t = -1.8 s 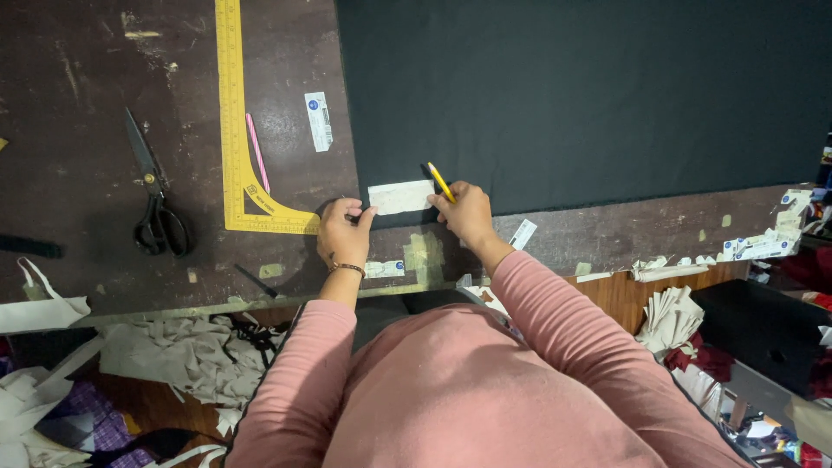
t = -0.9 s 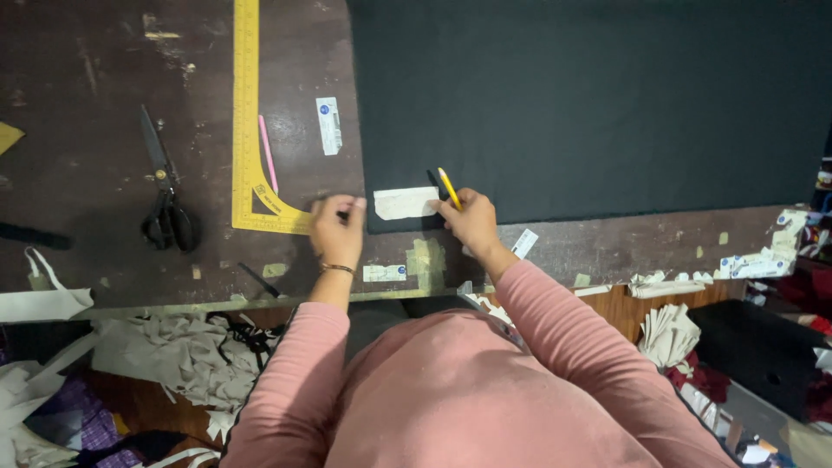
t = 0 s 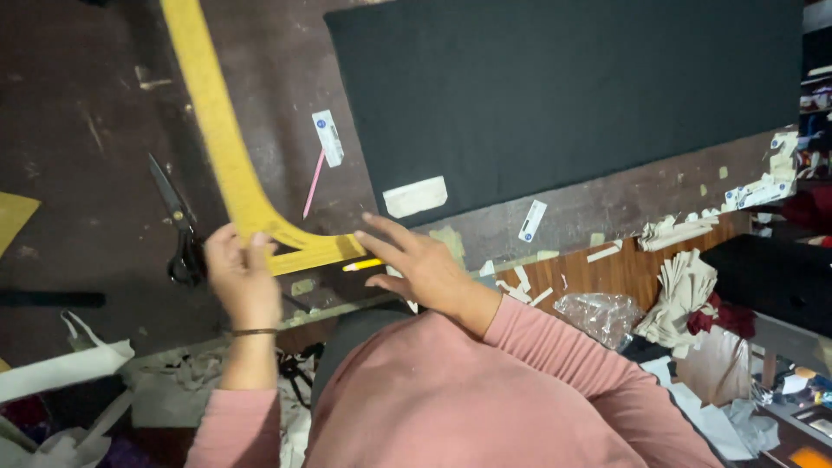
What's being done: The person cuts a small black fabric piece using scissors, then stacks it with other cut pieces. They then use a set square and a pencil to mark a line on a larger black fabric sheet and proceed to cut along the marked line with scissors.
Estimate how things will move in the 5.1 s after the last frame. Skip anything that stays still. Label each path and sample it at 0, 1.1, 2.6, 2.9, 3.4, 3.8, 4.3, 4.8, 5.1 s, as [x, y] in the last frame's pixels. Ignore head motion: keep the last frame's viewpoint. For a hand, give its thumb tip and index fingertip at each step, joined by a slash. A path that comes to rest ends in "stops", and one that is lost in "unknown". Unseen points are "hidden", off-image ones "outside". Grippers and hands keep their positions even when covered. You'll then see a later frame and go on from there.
white paper pattern piece: [415, 196] [415, 196] [415, 196] [406, 175] [373, 33] stops
yellow pencil: [369, 264] [505, 190] [476, 216] [416, 199] [379, 56] [379, 50] [391, 73] [399, 62] [458, 42]
yellow L-shaped set square: [238, 182] [458, 147] [455, 146] stops
left hand: [259, 235]/[237, 226] [381, 247]/[372, 231] [389, 250]/[389, 230] [392, 253]/[390, 231] [383, 247]/[391, 228] [383, 242]/[390, 227] [384, 242]/[390, 227] [387, 242]/[389, 223] [442, 239]/[454, 220]
right hand: [369, 279]/[358, 236] [516, 207]/[510, 179] [482, 208]/[474, 201] [425, 193]/[414, 179] [387, 50]/[378, 26] [389, 45]/[375, 22] [395, 69]/[387, 35] [405, 54]/[399, 33] [449, 65]/[445, 33]

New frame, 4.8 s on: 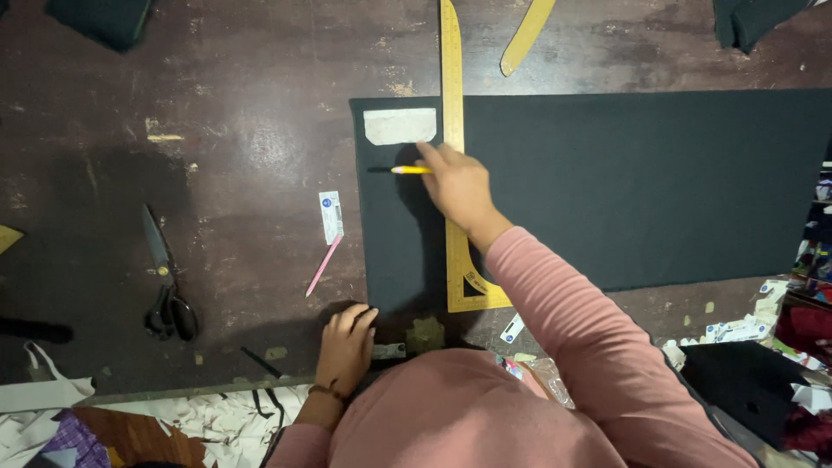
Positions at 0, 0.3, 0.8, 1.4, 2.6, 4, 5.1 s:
yellow pencil: [416, 170] [478, 157] [472, 159] [472, 158] [474, 164] [456, 295] hidden
yellow L-shaped set square: [456, 242] [456, 236] [454, 237] [455, 236] [457, 243] [456, 200] [456, 235]
left hand: [370, 331]/[375, 312] [424, 338]/[439, 323] [441, 333]/[457, 314] [442, 331]/[455, 314] [474, 323]/[471, 302] [475, 312]/[466, 295] [477, 311]/[473, 298]
right hand: [423, 163]/[421, 144] [465, 176]/[468, 146] [460, 185]/[461, 146] [461, 186]/[462, 146] [463, 189]/[461, 151] [438, 268]/[453, 265] unknown

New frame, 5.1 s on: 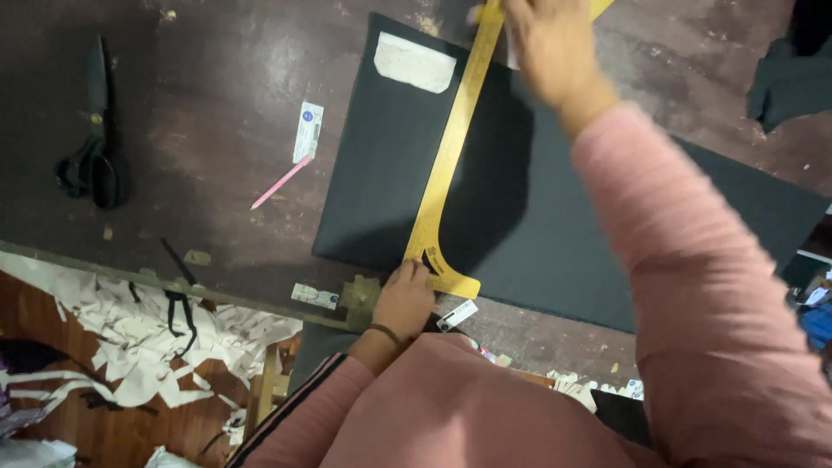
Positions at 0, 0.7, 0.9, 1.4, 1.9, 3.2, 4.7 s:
yellow pencil: hidden [515, 279] [550, 258] [559, 241] stops
yellow L-shaped set square: [433, 208] [487, 200] [517, 198] [512, 204] stops
black tailor scissors: [96, 121] [96, 121] [96, 121] [83, 123] [314, 310] [392, 333] [415, 264]
left hand: [426, 289]/[427, 275] [324, 243]/[329, 223] [211, 186]/[186, 169] [115, 152]/[101, 136] [321, 292]/[331, 295] [349, 265]/[366, 225] [348, 262]/[367, 222]

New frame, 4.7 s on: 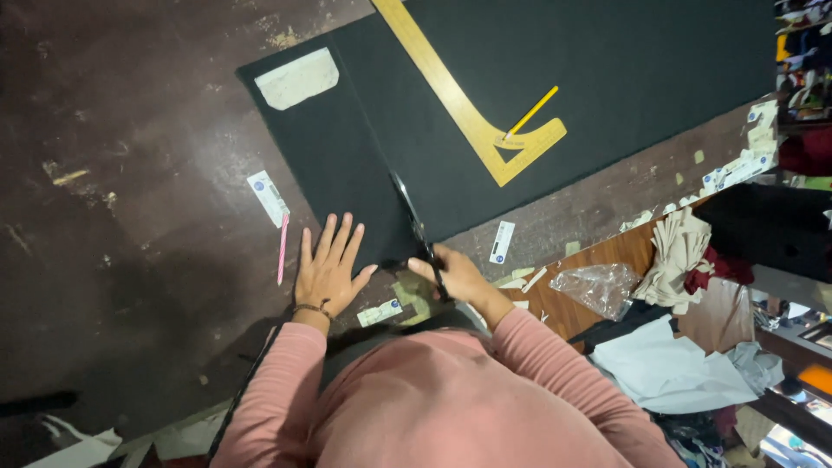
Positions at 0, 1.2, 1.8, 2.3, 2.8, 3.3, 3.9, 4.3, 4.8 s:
yellow L-shaped set square: [471, 122] [471, 122] [471, 122] [471, 122] [471, 122] [471, 122] [471, 122] [458, 73] [419, 145]
black tailor scissors: [419, 229] [397, 189] [377, 148] [364, 123] [348, 91] [367, 79] outside [246, 4] [246, 4]
black fabric strip: hidden hidden hidden hidden hidden [333, 163] [278, 208] stops
left hand: [374, 269]/[363, 227] [372, 267]/[360, 226] [370, 265]/[358, 224] [367, 262]/[356, 222] [365, 262]/[354, 221] [362, 261]/[352, 223] [319, 288]/[316, 269] [443, 240]/[436, 206] [428, 256]/[421, 220]
right hand: [405, 264]/[423, 275] [386, 217]/[406, 232] [366, 178]/[391, 199] [355, 158]/[380, 179] [342, 126]/[369, 151] [356, 129]/[393, 130] [256, 15]/outside [422, 71]/[415, 60] [356, 136]/[346, 87]

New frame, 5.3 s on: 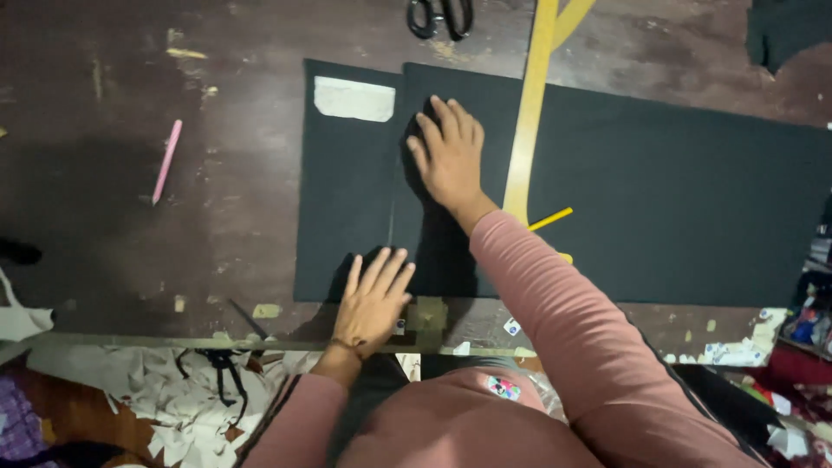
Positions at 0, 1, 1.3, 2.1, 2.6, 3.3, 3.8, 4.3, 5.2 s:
black tailor scissors: [441, 10] [441, 10] [441, 10] [441, 10] [441, 10] [441, 10] [441, 10] [449, 34] [474, 341]
black fabric strip: [348, 185] [342, 209] [424, 190] [456, 187] stops
left hand: [402, 294]/[407, 264] [313, 305]/[286, 292] [374, 322]/[356, 305] [401, 291]/[399, 295] [400, 291]/[398, 296] [400, 291]/[396, 296] [397, 292]/[397, 292] [396, 288]/[394, 275] [436, 290]/[465, 236]
right hand: [408, 139]/[418, 112] [359, 98]/[358, 80] [450, 79]/[450, 54] [454, 84]/[454, 79] [451, 81]/[454, 76] [448, 80]/[456, 76] [451, 51]/[464, 46] [452, 12]/[460, 12] [461, 379]/[465, 385]

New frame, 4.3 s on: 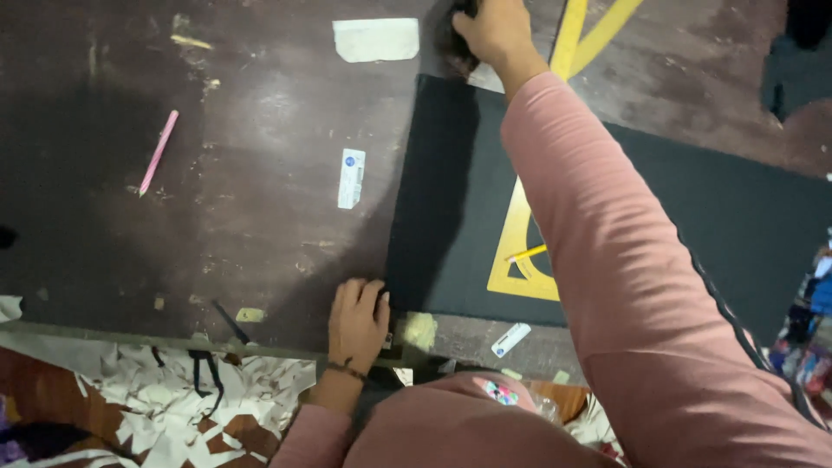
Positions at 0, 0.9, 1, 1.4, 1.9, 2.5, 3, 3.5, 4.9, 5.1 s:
black tailor scissors: [460, 32] [480, 362] [485, 360] [486, 364] [498, 363] [516, 344] [523, 315] [531, 302] [569, 227] [571, 219]
left hand: [384, 292]/[383, 279] [425, 298]/[459, 245] [425, 297]/[460, 244] [425, 299]/[460, 245] [426, 300]/[462, 245] [428, 300]/[469, 250] [426, 300]/[467, 244] stops
right hand: [465, 10]/[474, 10] [443, 389]/[446, 393] [441, 385]/[443, 390] [436, 381]/[445, 393] [444, 371]/[452, 383] [452, 344]/[455, 356] [455, 320]/[460, 340] [459, 304]/[464, 326] [476, 244]/[479, 264] [478, 237]/[483, 261]

